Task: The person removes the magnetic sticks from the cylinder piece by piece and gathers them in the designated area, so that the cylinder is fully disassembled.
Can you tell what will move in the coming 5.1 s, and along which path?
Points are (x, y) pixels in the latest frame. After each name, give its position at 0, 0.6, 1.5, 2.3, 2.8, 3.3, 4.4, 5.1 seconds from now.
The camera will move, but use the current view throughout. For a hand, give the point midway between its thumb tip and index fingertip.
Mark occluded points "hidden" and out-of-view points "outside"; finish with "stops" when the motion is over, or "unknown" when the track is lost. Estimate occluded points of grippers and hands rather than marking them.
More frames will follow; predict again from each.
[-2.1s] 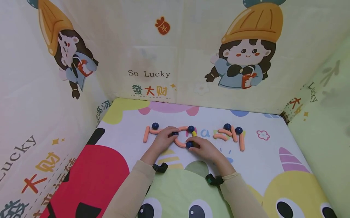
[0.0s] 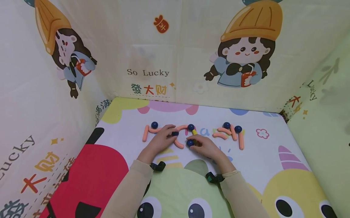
curved pink magnetic stick: (178, 144) (178, 144) (178, 144) (178, 145) (175, 143) (159, 132) (156, 135) (155, 135)
left hand: (177, 134) (177, 141) (177, 143) (177, 147) (173, 144) (158, 134) (157, 135) (179, 133)

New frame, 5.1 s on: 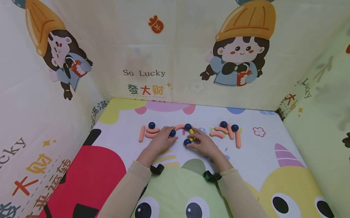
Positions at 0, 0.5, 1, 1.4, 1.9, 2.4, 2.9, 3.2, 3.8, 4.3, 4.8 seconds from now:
dark blue magnetic ball: (172, 133) (171, 133) (171, 133) (168, 129) (152, 120) (145, 122) (148, 124) (149, 124) (150, 123) stops
dark blue magnetic ball: (151, 125) (151, 125) (151, 125) (151, 125) (151, 125) (151, 125) (155, 125) (158, 125) (161, 125) stops
left hand: (176, 133) (174, 133) (174, 133) (169, 130) (153, 119) (146, 120) (149, 123) (149, 122) (163, 119) (179, 128) (178, 128)

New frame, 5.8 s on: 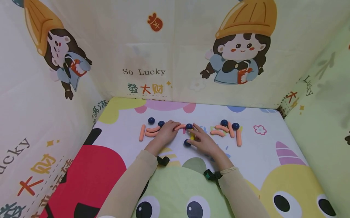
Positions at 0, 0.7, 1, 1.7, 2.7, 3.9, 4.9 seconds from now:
curved pink magnetic stick: (179, 127) (179, 128) (180, 128) (154, 114) (146, 118) stops
left hand: (180, 127) (180, 128) (180, 127) (152, 115) (144, 117) (188, 142) (187, 144)

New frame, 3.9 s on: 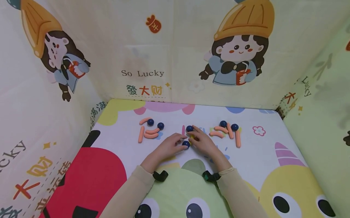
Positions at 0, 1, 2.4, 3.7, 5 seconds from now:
dark blue magnetic ball: (186, 144) (184, 144) (138, 125) stops
left hand: (187, 143) (186, 145) (136, 124) (184, 126) (191, 128)

